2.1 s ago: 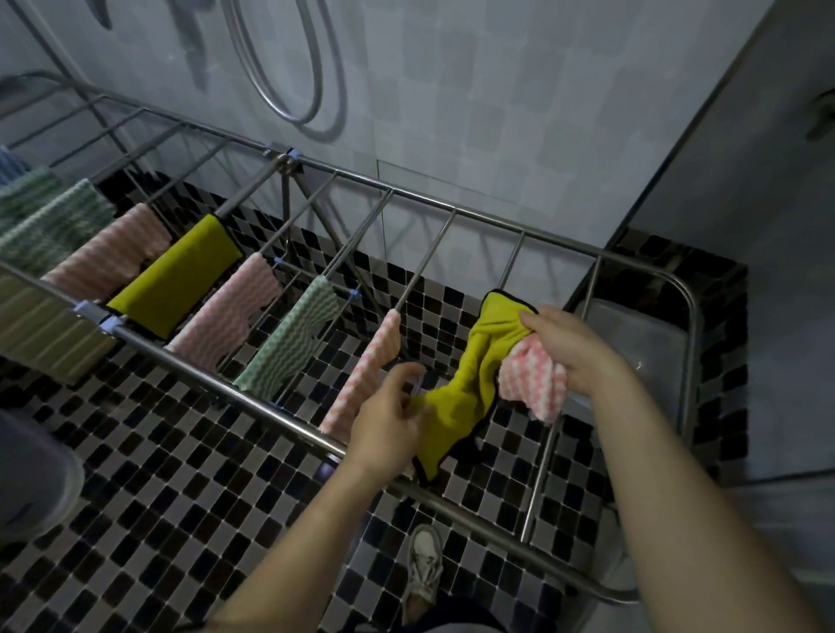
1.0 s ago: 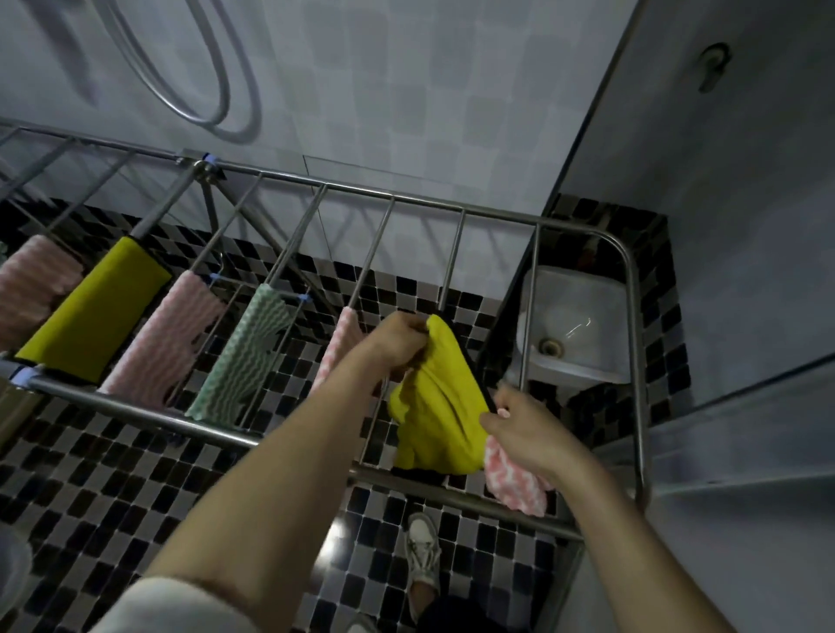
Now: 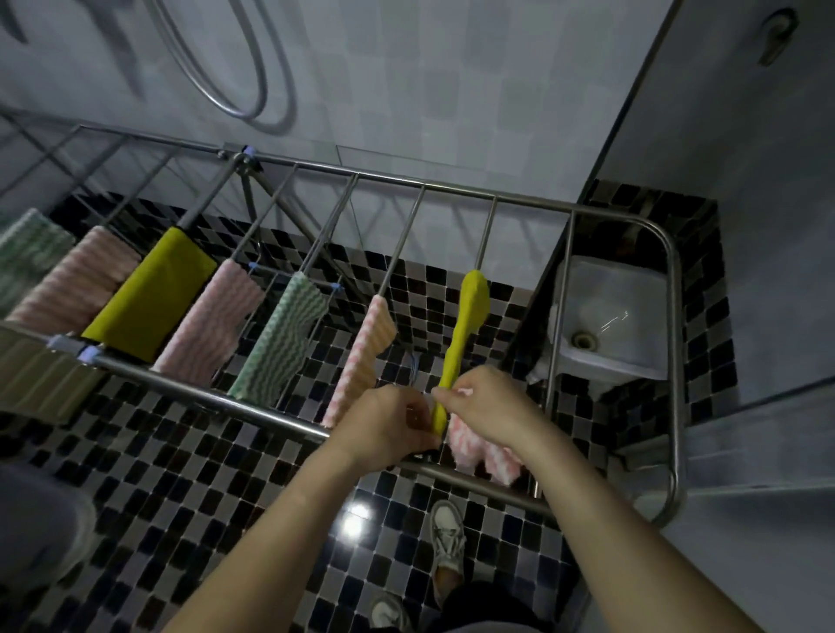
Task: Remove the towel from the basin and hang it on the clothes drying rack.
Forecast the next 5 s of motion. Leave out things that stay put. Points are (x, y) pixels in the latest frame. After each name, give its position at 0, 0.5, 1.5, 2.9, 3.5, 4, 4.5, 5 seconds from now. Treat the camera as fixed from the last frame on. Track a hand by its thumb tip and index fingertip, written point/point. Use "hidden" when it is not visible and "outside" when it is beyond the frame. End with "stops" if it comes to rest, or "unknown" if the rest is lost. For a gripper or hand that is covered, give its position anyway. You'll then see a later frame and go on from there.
yellow towel with black trim: (461, 346) (440, 355) (461, 365) (458, 354) stops
pink and white zigzag towel: (481, 450) (504, 391) (495, 320) (378, 465) (526, 373) (570, 430) (552, 389) (547, 381)
left hand: (438, 438)/(427, 425) (440, 432)/(441, 390) (439, 438)/(445, 368) (447, 335)/(460, 352) (494, 298)/(502, 317) (504, 384)/(543, 371) (517, 383)/(538, 333) (551, 456)/(549, 456)
right hand: (433, 387)/(452, 415) (453, 328)/(471, 347) (477, 252)/(483, 269) (443, 337)/(416, 324) (622, 334)/(594, 326) (620, 360)/(603, 372) (595, 342)/(606, 335) (558, 330)/(556, 334)

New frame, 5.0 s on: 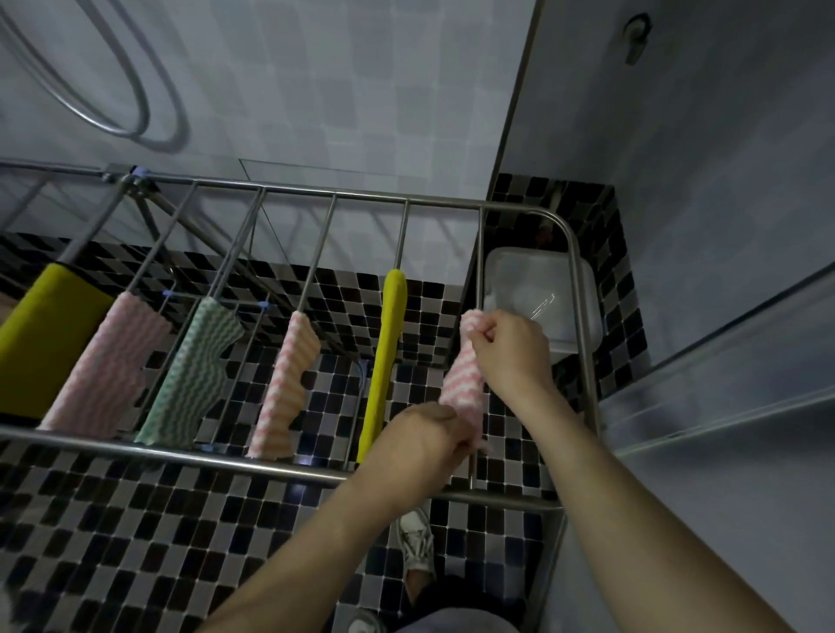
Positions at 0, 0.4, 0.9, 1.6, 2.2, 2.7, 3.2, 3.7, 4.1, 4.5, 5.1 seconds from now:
pink and white zigzag towel: (466, 375) (477, 380) (476, 392) (437, 448) hidden hidden hidden hidden hidden hidden hidden
left hand: (480, 446)/(479, 446) (488, 433)/(478, 426) (487, 446)/(480, 393) (294, 412)/(301, 388) outside outside outside outside outside outside unknown
right hand: (476, 324)/(475, 328) (466, 343)/(478, 341) (458, 363)/(474, 351) (315, 342)/(317, 361) outside outside outside outside outside outside unknown

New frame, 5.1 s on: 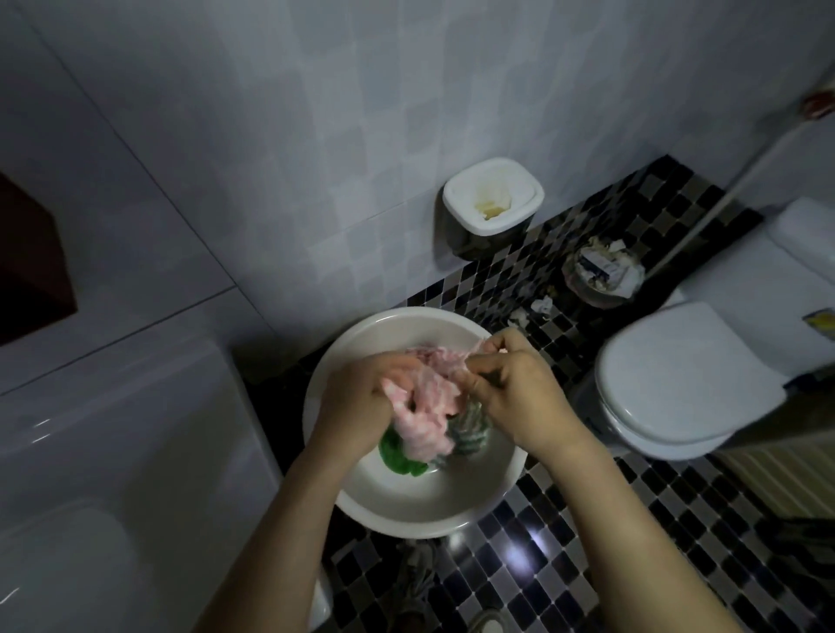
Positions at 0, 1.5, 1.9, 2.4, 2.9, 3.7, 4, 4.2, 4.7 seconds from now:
pink and white zigzag towel: (423, 415) (599, 404) outside hidden hidden hidden hidden hidden hidden
green and white zigzag towel: (470, 424) (642, 424) outside outside outside hidden hidden outside outside
pink and white zigzag towel: hidden (661, 495) outside hidden hidden hidden hidden hidden outside
left hand: (389, 386)/(426, 372) (682, 342)/(690, 363) outside unknown
right hand: (453, 375)/(451, 379) (710, 386)/(669, 416) outside unknown

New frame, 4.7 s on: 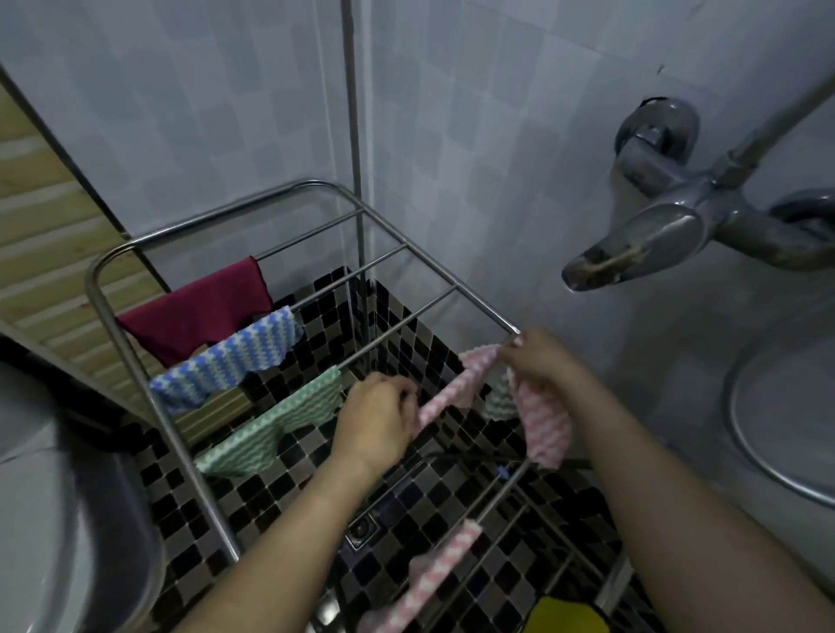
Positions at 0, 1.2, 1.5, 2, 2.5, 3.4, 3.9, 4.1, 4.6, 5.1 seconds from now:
pink and white zigzag towel: (457, 385) (491, 404) stops
green and white zigzag towel: (500, 395) (488, 387) (531, 448) (526, 460) (513, 506) (544, 479) (596, 501) (545, 452) (541, 464) (546, 457)
pink and white zigzag towel: (544, 420) (527, 423) (469, 445) (444, 482) (426, 540) (462, 510) (475, 568) (450, 535) (454, 551) (416, 497)
left hand: (413, 395)/(418, 385) (550, 474)/(528, 444) (468, 459)/(454, 463) (496, 529)/(490, 425) (527, 454)/(493, 498) (562, 426)/(556, 450) (547, 497)/(555, 500) (496, 464)/(498, 465) (512, 483)/(495, 475) (506, 478)/(502, 475)
right hand: (497, 353)/(508, 369) (530, 343)/(525, 364) (546, 360)/(507, 371) (544, 405)/(533, 381) (540, 515)/(530, 421) (614, 465)/(612, 480) (676, 419)/(669, 422) (609, 389)/(610, 387) (572, 414)/(587, 446) (574, 404)/(600, 431)

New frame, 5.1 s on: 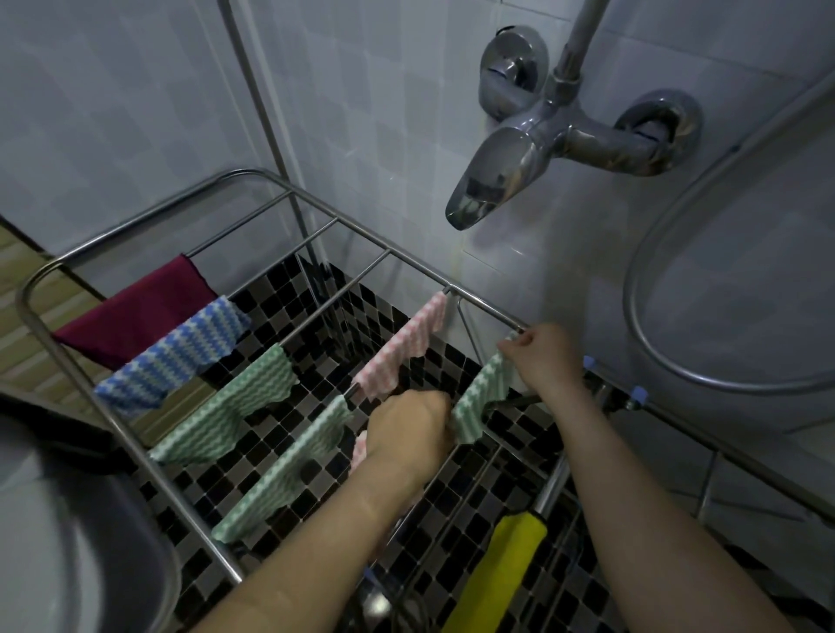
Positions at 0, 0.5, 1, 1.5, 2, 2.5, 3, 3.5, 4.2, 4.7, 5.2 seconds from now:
green and white zigzag towel: (480, 394) (440, 413) stops
pink and white zigzag towel: (360, 450) (364, 460) (200, 516) outside (43, 418) (308, 324) (276, 276) (320, 278) (318, 310) (310, 318) (192, 362)
left hand: (442, 419)/(440, 417) (392, 396)/(399, 383) (240, 468)/(239, 406) outside (34, 382)/(36, 388) (280, 328)/(283, 331) (255, 301)/(260, 290) (299, 312)/(300, 319) (298, 308)/(304, 317) (254, 329)/(267, 329) outside
right hand: (504, 343)/(524, 361) (457, 339)/(450, 364) (260, 429)/(264, 431) (1, 450)/outside (221, 290)/(205, 296) (372, 252)/(376, 253) (346, 235)/(352, 215) (370, 274)/(365, 276) (347, 284)/(347, 281) (324, 280)/(325, 272) outside

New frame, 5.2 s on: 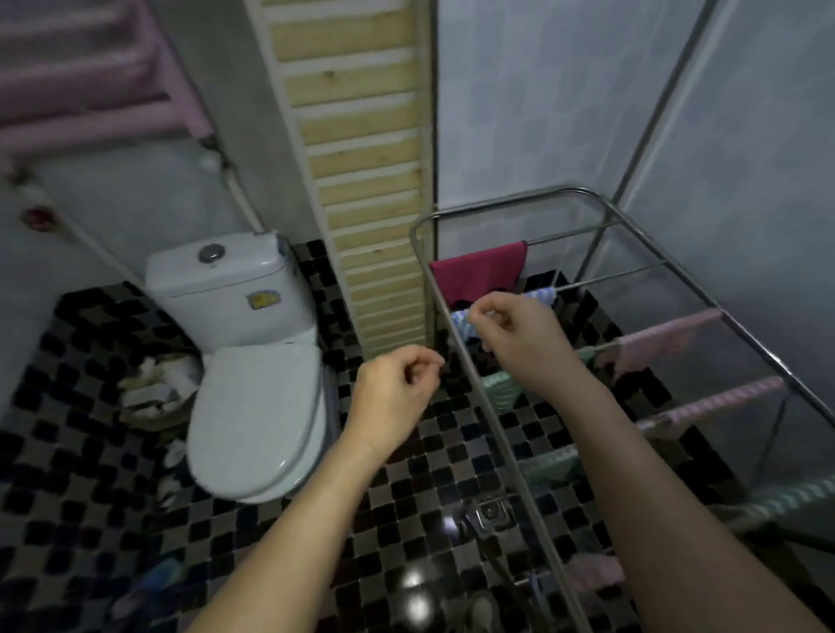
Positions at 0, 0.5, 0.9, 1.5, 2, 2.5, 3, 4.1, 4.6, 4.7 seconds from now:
left hand: (435, 367)/(449, 366) outside outside outside outside outside unknown
right hand: (471, 313)/(469, 327) outside outside outside outside outside outside unknown

